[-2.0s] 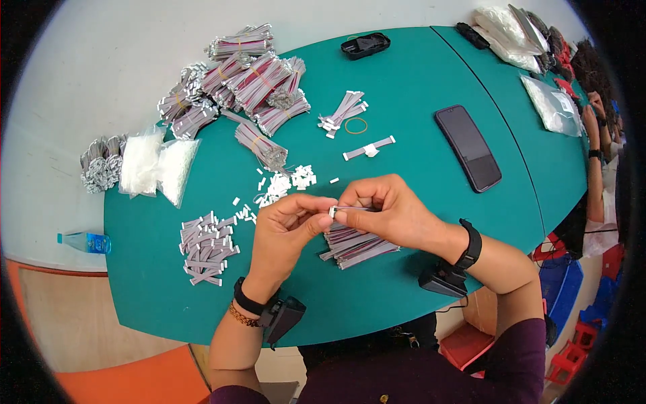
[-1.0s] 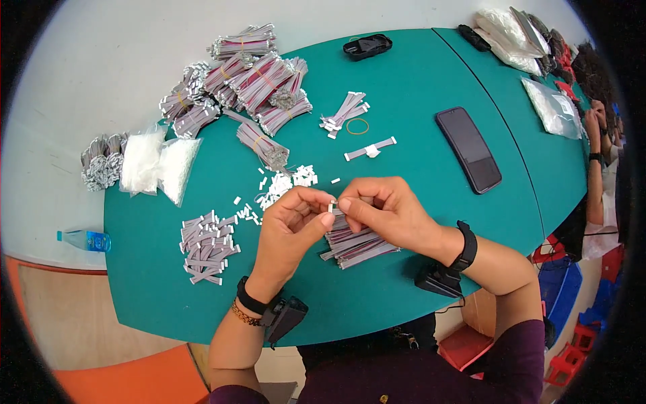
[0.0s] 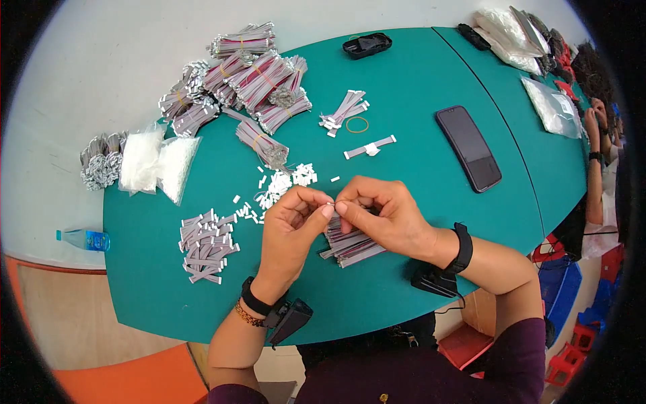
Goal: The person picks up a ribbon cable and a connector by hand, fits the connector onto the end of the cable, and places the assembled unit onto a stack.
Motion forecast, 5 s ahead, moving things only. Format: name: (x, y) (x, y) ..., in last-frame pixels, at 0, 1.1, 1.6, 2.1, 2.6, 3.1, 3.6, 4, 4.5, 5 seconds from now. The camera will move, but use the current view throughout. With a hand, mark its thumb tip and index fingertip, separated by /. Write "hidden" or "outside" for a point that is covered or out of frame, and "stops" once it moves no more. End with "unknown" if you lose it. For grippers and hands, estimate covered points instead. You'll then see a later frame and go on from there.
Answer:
grey ribbon cable: (341, 207) (355, 208) (349, 203) (340, 208) (337, 215) stops
left hand: (329, 208)/(327, 204) (326, 207)/(328, 201) (325, 203)/(331, 200) (326, 202)/(333, 209) (323, 202)/(328, 216) (324, 204)/(327, 218) (324, 204)/(328, 219) (325, 205)/(328, 218) (328, 207)/(327, 214) (329, 209)/(329, 211)

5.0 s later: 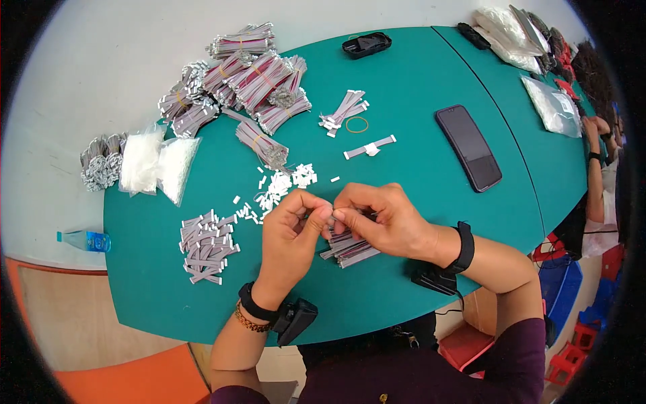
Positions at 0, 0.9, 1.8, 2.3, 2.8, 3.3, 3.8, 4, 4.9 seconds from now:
grey ribbon cable: (335, 218) (334, 211) (337, 207) (341, 212) (336, 208) (346, 185) (341, 214) stops
left hand: (329, 210)/(328, 212) (326, 208)/(329, 206) (326, 210)/(332, 196) (334, 220)/(333, 204) (327, 213)/(322, 198) (324, 210)/(314, 205) (331, 209)/(328, 201) (331, 212)/(330, 205) (330, 208)/(328, 206)
right hand: (340, 215)/(343, 219) (341, 207)/(344, 216) (341, 204)/(343, 212) (342, 207)/(345, 214) (340, 207)/(344, 213) (353, 182)/(356, 184) (339, 214)/(346, 216) stops

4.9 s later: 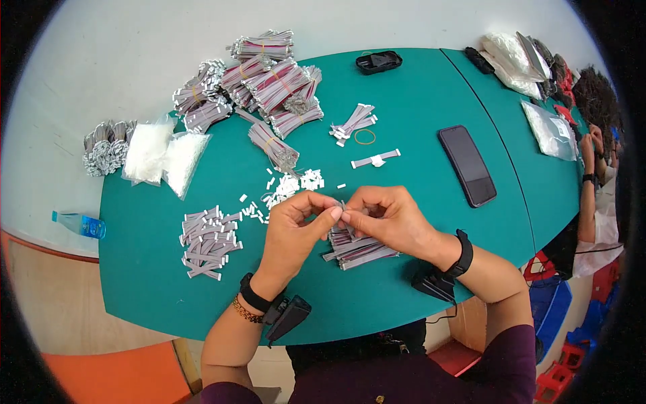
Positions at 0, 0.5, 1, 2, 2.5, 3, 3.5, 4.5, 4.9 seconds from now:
grey ribbon cable: (347, 222) (349, 223) (351, 227) (351, 213) (347, 200) (347, 208) (347, 199) (348, 204) (348, 205)
left hand: (338, 211)/(336, 210) (337, 210)/(337, 208) (338, 212)/(337, 210) (333, 211)/(333, 208) (338, 212)/(338, 204) (334, 208)/(335, 205) (324, 208)/(324, 202) (329, 209)/(334, 201) (323, 206)/(331, 198)
right hand: (346, 216)/(350, 223) (347, 216)/(350, 223) (345, 218)/(351, 224) (344, 214)/(344, 216) (349, 206)/(350, 211) stops

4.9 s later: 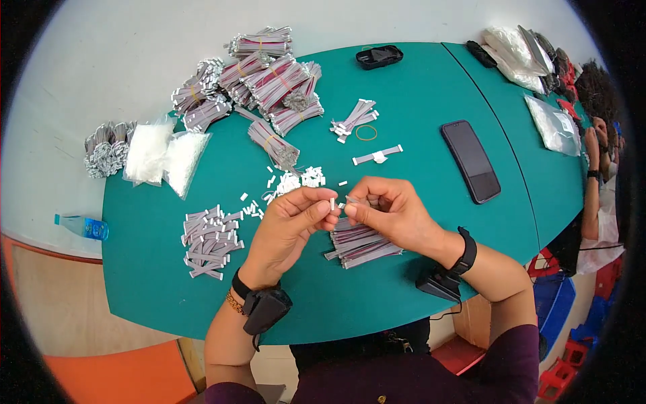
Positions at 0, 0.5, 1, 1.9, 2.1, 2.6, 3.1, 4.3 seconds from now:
grey ribbon cable: (349, 203) (351, 206) (352, 207) (355, 207) (355, 208) (358, 209) stops

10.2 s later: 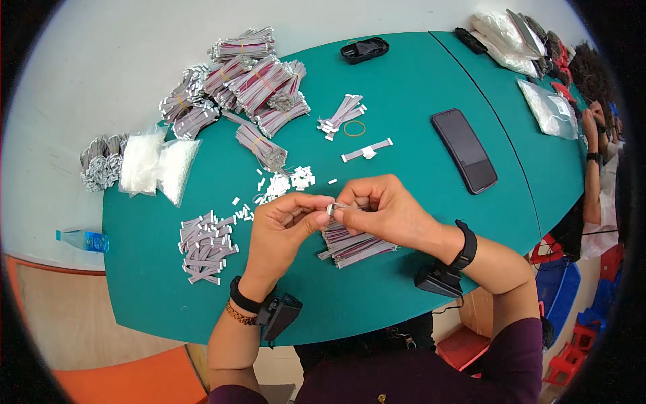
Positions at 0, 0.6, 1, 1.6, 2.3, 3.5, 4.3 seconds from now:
grey ribbon cable: (347, 206) (346, 207) (344, 207) (348, 209) (335, 209) stops

